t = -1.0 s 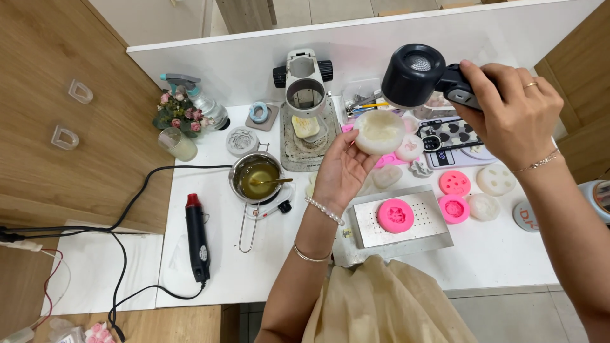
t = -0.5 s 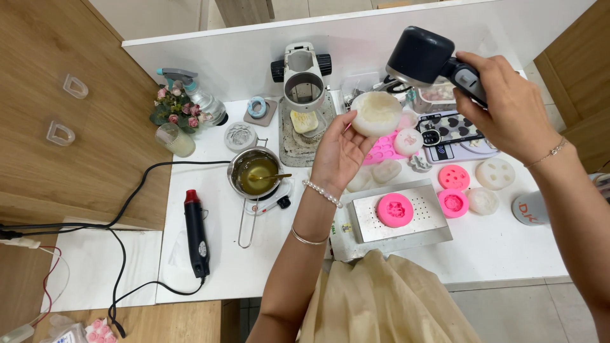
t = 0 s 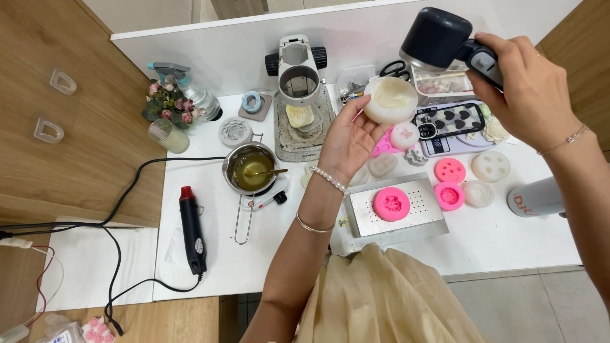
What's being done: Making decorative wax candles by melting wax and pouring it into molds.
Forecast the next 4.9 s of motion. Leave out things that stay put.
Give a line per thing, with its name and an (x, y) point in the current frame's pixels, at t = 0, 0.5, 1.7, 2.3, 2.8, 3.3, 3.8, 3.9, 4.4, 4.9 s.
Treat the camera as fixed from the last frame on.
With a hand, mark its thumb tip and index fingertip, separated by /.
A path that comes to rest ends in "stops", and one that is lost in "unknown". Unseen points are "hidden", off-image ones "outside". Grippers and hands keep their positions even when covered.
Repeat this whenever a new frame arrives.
round white silicone mold filled with wax: (391, 100) (397, 97) (386, 116) (374, 172) (374, 179) (373, 178) (374, 171) (375, 172) (388, 176) (390, 175)
black handheld mini fan: (452, 45) (474, 36) (428, 75) (411, 142) (406, 155) (407, 147) (463, 148) (457, 154) (430, 157) (434, 155)
left hand: (362, 97)/(375, 95) (369, 95)/(380, 94) (360, 113)/(373, 111) (352, 165)/(366, 160) (351, 174)/(366, 169) (351, 170)/(365, 166) (353, 167)/(363, 167) (356, 167)/(365, 166) (369, 170)/(379, 165) (372, 170)/(380, 162)
right hand: (470, 76)/(482, 37) (487, 72)/(501, 44) (456, 99)/(464, 63) (430, 157)/(435, 124) (425, 170)/(428, 138) (423, 163)/(429, 132) (460, 174)/(476, 157) (461, 175)/(477, 156) (443, 173)/(456, 147) (441, 174)/(458, 148)

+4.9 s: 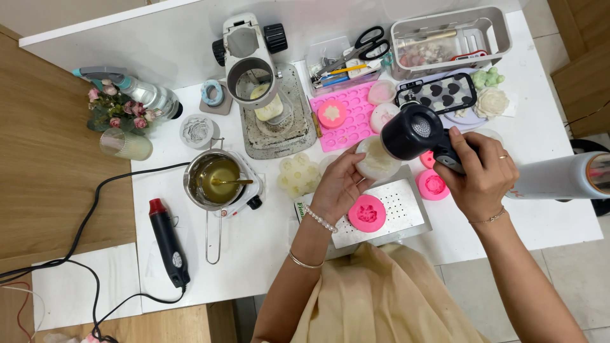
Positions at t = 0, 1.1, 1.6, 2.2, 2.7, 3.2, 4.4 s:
round white silicone mold filled with wax: (377, 158) (378, 160) (378, 160) (366, 146) (351, 136) (349, 130) (339, 130)
black handheld mini fan: (425, 138) (428, 142) (431, 142) (454, 138) (480, 191) (468, 207) (470, 213)
left hand: (357, 155)/(366, 143) (361, 158)/(368, 146) (360, 159)/(368, 147) (350, 142)/(358, 139) (343, 127)/(347, 127) (345, 131)/(343, 134) (337, 125)/(325, 129)
right hand: (433, 158)/(453, 131) (434, 162)/(458, 136) (438, 164)/(460, 138) (458, 160)/(478, 140) (468, 209)/(477, 206) (461, 223)/(464, 226) (456, 229)/(476, 227)

